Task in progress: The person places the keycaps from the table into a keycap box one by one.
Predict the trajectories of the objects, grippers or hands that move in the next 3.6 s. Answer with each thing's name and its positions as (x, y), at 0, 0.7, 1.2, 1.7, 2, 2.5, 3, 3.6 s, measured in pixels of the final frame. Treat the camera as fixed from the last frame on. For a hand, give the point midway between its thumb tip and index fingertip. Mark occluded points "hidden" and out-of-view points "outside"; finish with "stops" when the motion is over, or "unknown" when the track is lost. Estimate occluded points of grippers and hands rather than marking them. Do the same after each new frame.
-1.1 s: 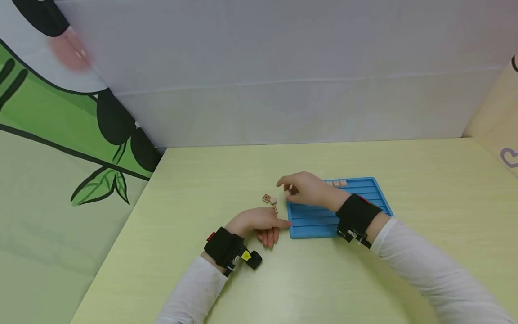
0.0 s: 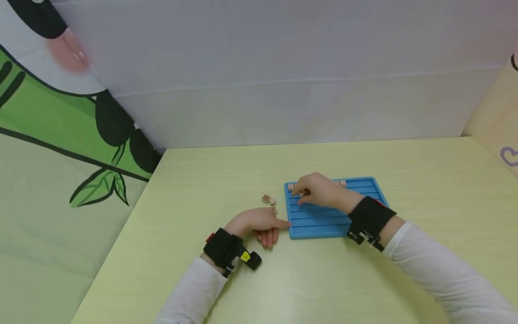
small beige keycap: (301, 193) (307, 193) (310, 193) (312, 190) (315, 187) (333, 178) (349, 177) (352, 181)
right hand: (287, 199) (293, 193) (298, 198) (299, 195) (302, 191) (324, 179) (337, 178) (343, 180)

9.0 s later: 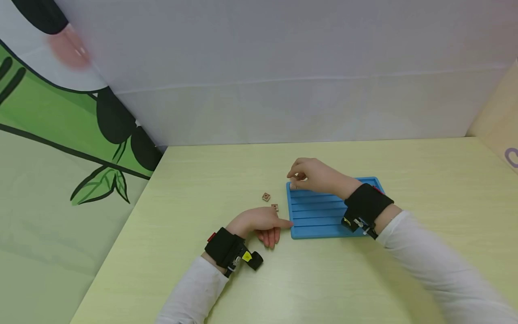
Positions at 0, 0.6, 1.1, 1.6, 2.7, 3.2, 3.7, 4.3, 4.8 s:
small beige keycap: (293, 180) (309, 180) (328, 178) (354, 174) (362, 176) (361, 177) (360, 172) (363, 163) (363, 163)
right hand: (282, 183) (299, 182) (319, 179) (344, 174) (352, 177) (350, 177) (349, 173) (347, 158) (332, 151)

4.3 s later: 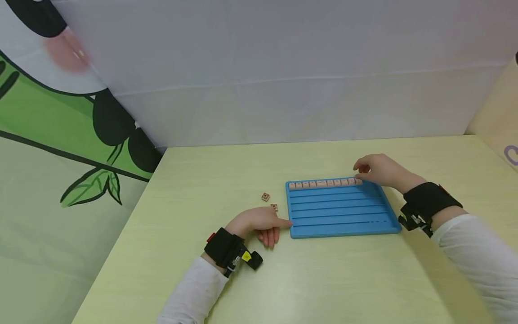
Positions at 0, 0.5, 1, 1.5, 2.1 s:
left hand: (277, 233) (281, 228) (281, 228) (278, 232) (268, 245)
right hand: (346, 173) (330, 165) (306, 168) (279, 188) (261, 211)

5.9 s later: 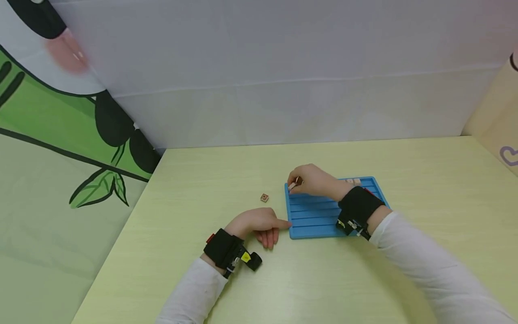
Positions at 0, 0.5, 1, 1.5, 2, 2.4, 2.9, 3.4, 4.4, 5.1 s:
small beige keycap: (292, 185) (307, 185) (310, 186) (312, 191) (313, 192) (315, 189) (350, 173) (364, 177) (365, 181) (363, 181)
right hand: (281, 190) (296, 190) (300, 187) (300, 194) (303, 195) (304, 188) (338, 174) (353, 176) (355, 182) (353, 182)

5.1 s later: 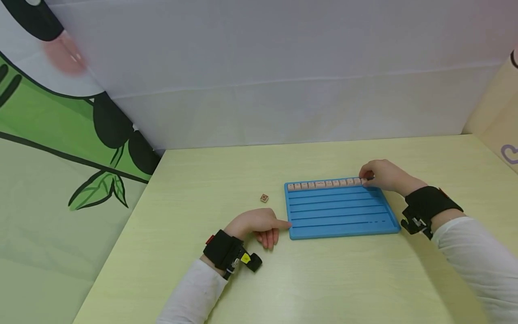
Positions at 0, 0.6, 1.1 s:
right hand: (353, 182) (351, 171) (321, 164)

